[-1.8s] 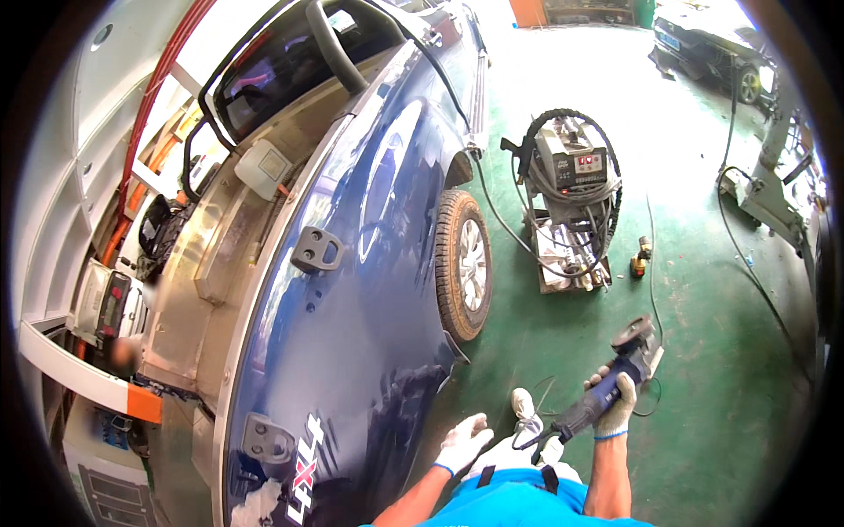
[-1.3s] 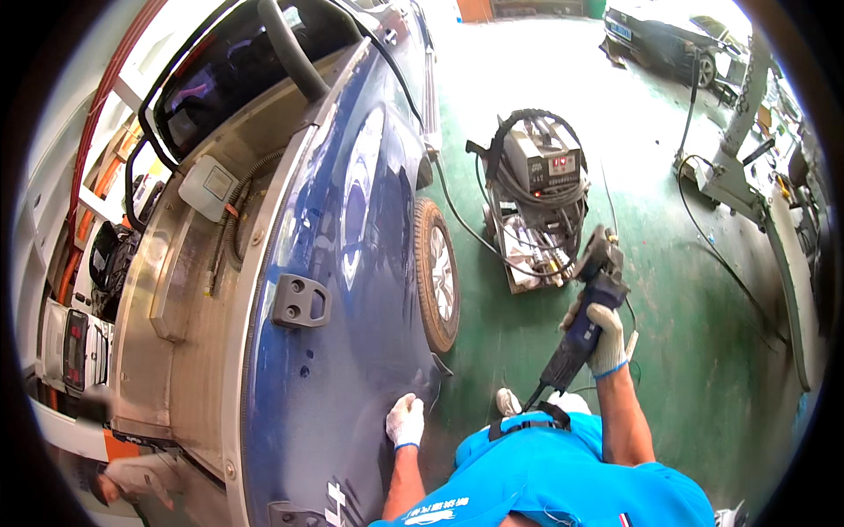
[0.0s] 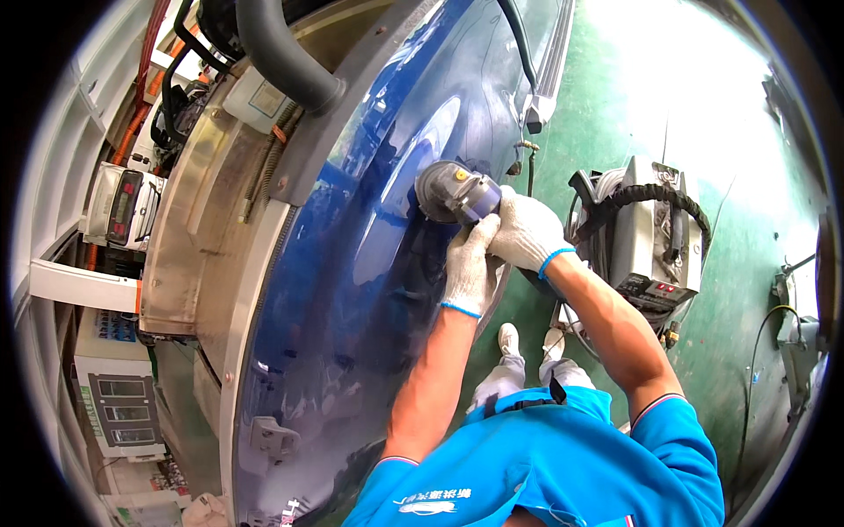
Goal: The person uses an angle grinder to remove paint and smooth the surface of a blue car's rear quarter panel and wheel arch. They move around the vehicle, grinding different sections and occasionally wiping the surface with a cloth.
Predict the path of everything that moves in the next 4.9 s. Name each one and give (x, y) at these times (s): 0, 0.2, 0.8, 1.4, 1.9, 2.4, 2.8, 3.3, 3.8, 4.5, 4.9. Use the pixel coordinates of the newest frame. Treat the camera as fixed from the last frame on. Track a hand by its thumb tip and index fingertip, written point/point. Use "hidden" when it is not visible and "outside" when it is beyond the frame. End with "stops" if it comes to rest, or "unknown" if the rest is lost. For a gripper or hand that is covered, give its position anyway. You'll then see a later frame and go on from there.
blue corded angle grinder: (477, 203) (482, 197) (492, 196) (575, 233) (696, 264) (726, 310) (730, 308) (731, 329) (722, 408) (692, 433) (713, 417)
spot welder on wheeled cart: (646, 250) (646, 250) (646, 250) (646, 250) (646, 250) (646, 250) (646, 250) (646, 250) (646, 250) (630, 243) (634, 226)
ground clamp with thick cable: (524, 153) (524, 153) (524, 153) (524, 153) (524, 153) (515, 166) (531, 166) (519, 130) (621, 207) (687, 281) (687, 281)
left hand: (493, 216)/(495, 201) (498, 214)/(500, 201) (499, 214)/(510, 207) (527, 261)/(537, 260) (527, 187)/(522, 200) (531, 186)/(521, 185) (538, 164)/(539, 160) (542, 127)/(540, 129) unknown
right hand: (485, 222)/(503, 203) (487, 218)/(508, 203) (495, 220)/(519, 208) (555, 249)/(566, 230) (700, 253)/(696, 253) (734, 293)/(734, 298) (738, 293)/(735, 298) (742, 318)/(738, 317) (734, 405)/(732, 396) (708, 433)/(703, 424) (726, 419)/(723, 408)

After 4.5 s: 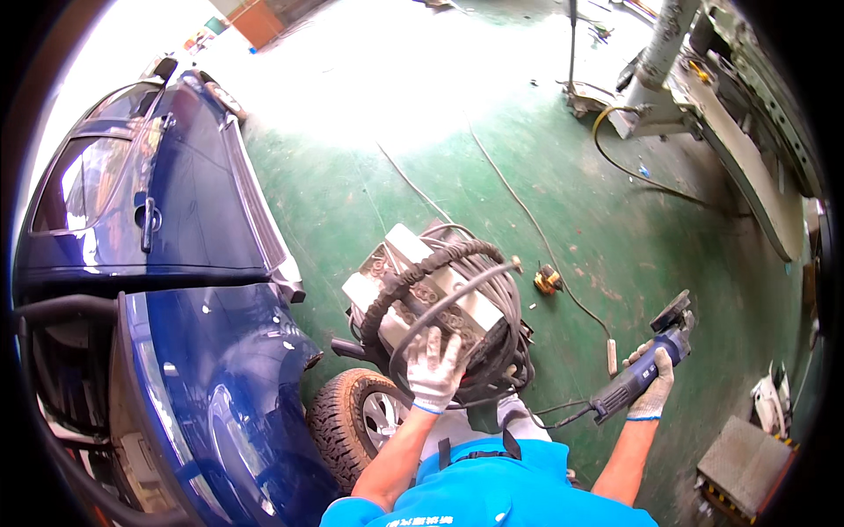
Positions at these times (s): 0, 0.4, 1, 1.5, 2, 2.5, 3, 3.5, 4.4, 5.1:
blue corded angle grinder: (649, 366) (652, 339) (615, 315) (392, 268) (347, 355) (346, 359) (344, 360) (341, 359) (344, 364) (350, 371)
spot welder on wheeled cart: (435, 314) (421, 298) (377, 222) (340, 204) stops
left hand: (463, 357)/(457, 338) (440, 339)/(444, 321) (373, 230)/(369, 207) (401, 341)/(397, 331) (345, 353)/(353, 350) (341, 355)/(347, 353) (342, 355)/(347, 354) (343, 354)/(346, 352) (341, 360)/(348, 360) (347, 368)/(355, 368)
right hand: (663, 349)/(653, 341) (664, 329)/(653, 316) (620, 307)/(610, 282) (393, 290)/(395, 278) (338, 360)/(343, 353) (342, 366)/(346, 364) (342, 368)/(345, 365) (343, 368)/(339, 359) (342, 372)/(344, 370) (346, 379)/(348, 378)

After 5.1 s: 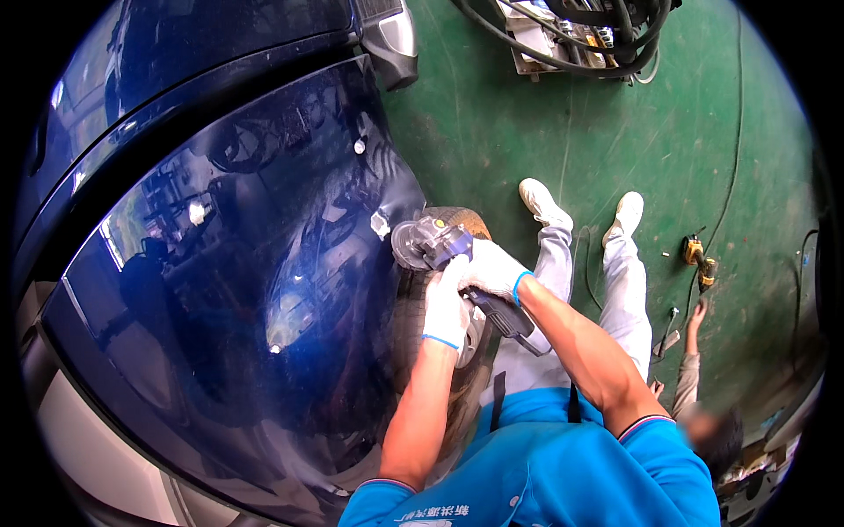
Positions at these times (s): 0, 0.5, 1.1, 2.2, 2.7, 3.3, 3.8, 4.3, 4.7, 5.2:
blue corded angle grinder: (462, 261) (461, 242) (420, 173) (410, 181) (302, 203) (381, 188) (600, 241) (768, 243) hidden hidden
left hand: (459, 259)/(466, 249) (465, 238)/(472, 230) (422, 172)/(428, 168) (419, 195)/(420, 179) (315, 227)/(314, 195) (392, 239)/(376, 208) (569, 338)/(598, 317) (623, 298)/(628, 258) (639, 208)/(617, 219) unknown
right hand: (456, 284)/(454, 267) (459, 261)/(458, 246) (415, 194)/(421, 178) (399, 208)/(408, 173) (307, 225)/(326, 186) (371, 222)/(379, 182) (603, 203)/(596, 212) (795, 232)/(774, 220) unknown

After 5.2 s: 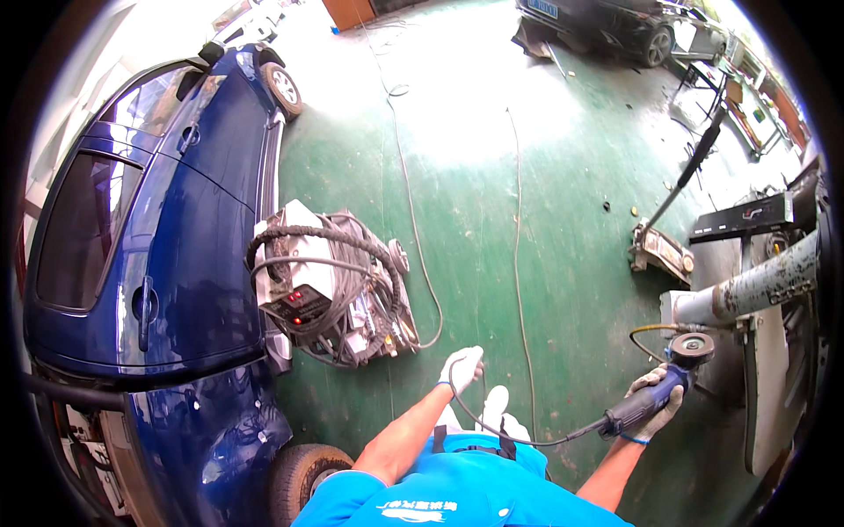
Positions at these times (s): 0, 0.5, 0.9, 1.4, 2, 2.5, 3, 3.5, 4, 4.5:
blue corded angle grinder: (657, 391) (635, 298) (631, 261) (600, 160) (531, 41) outside outside outside (328, 5) (291, 34)
left hand: (475, 350)/(477, 358) (489, 310)/(490, 318) (503, 131)/(510, 138) outside outside outside outside outside (327, 12)/(329, 16) (294, 36)/(292, 40)
right hand: (676, 387)/(664, 362) (655, 285)/(635, 263) (654, 263)/(640, 235) (622, 158)/(616, 146) (539, 33)/(535, 32) outside outside outside (323, 3)/(325, 5) (287, 31)/(288, 35)

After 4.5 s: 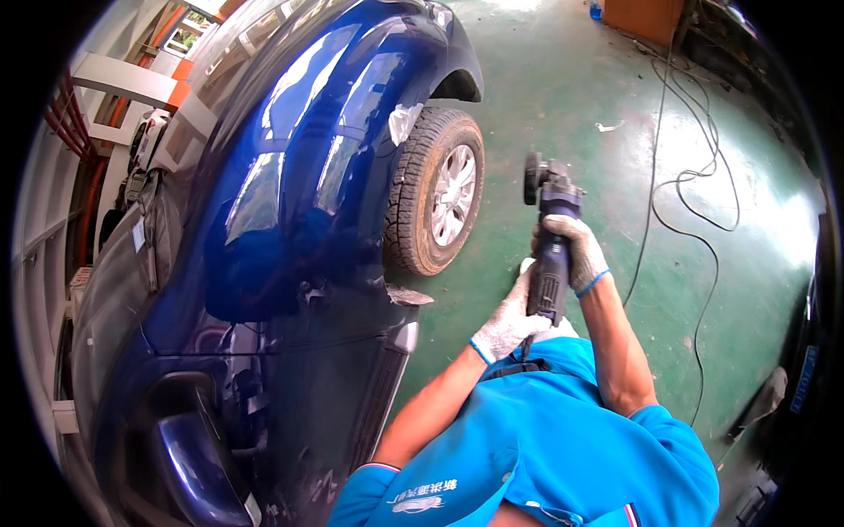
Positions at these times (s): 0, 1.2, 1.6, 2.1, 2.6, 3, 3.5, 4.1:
blue corded angle grinder: (554, 241) (486, 217) (539, 308) (536, 367) (551, 383) stops
white power strip: (598, 447) (598, 447) (598, 447) (598, 447) (598, 447) (599, 443) (596, 445) (612, 419)
left hand: (549, 324)/(541, 263) (457, 279)/(462, 227) (508, 330)/(513, 330) (526, 390)/(521, 382) (546, 409)/(531, 404) (546, 412)/(534, 406) (542, 410)/(529, 402) (547, 415)/(537, 408)
right hand: (551, 220)/(544, 224) (485, 196)/(483, 198) (538, 292)/(535, 293) (580, 421)/(574, 421) (597, 428)/(591, 427) (593, 443)/(589, 445) (598, 441)/(592, 443) (603, 409)/(597, 412)

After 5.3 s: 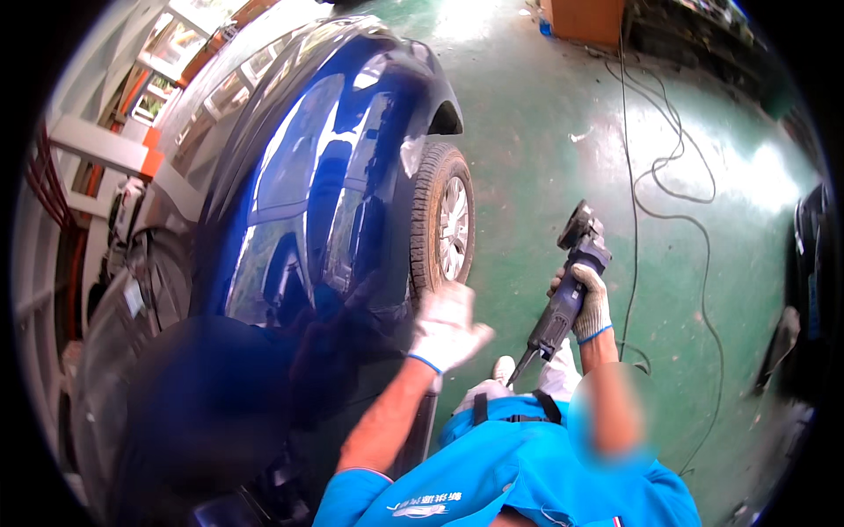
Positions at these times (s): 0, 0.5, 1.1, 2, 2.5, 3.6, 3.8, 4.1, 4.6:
blue corded angle grinder: (571, 283) (580, 268) (573, 259) (464, 256) (456, 237) (453, 238) (453, 246) (452, 242) (451, 227)
left hand: (482, 335)/(468, 288) (402, 264)/(401, 218) (400, 279)/(404, 230) (468, 263)/(475, 260) (453, 237)/(460, 239) (452, 241)/(460, 245) (452, 246)/(459, 248) (451, 244)/(457, 246) (450, 230)/(456, 234)
right hand: (577, 267)/(570, 266) (585, 255)/(575, 256) (580, 241)/(570, 242) (458, 264)/(465, 251) (447, 240)/(454, 234) (449, 247)/(455, 243) (447, 251)/(455, 243) (447, 248)/(453, 243) (446, 235)/(449, 232)

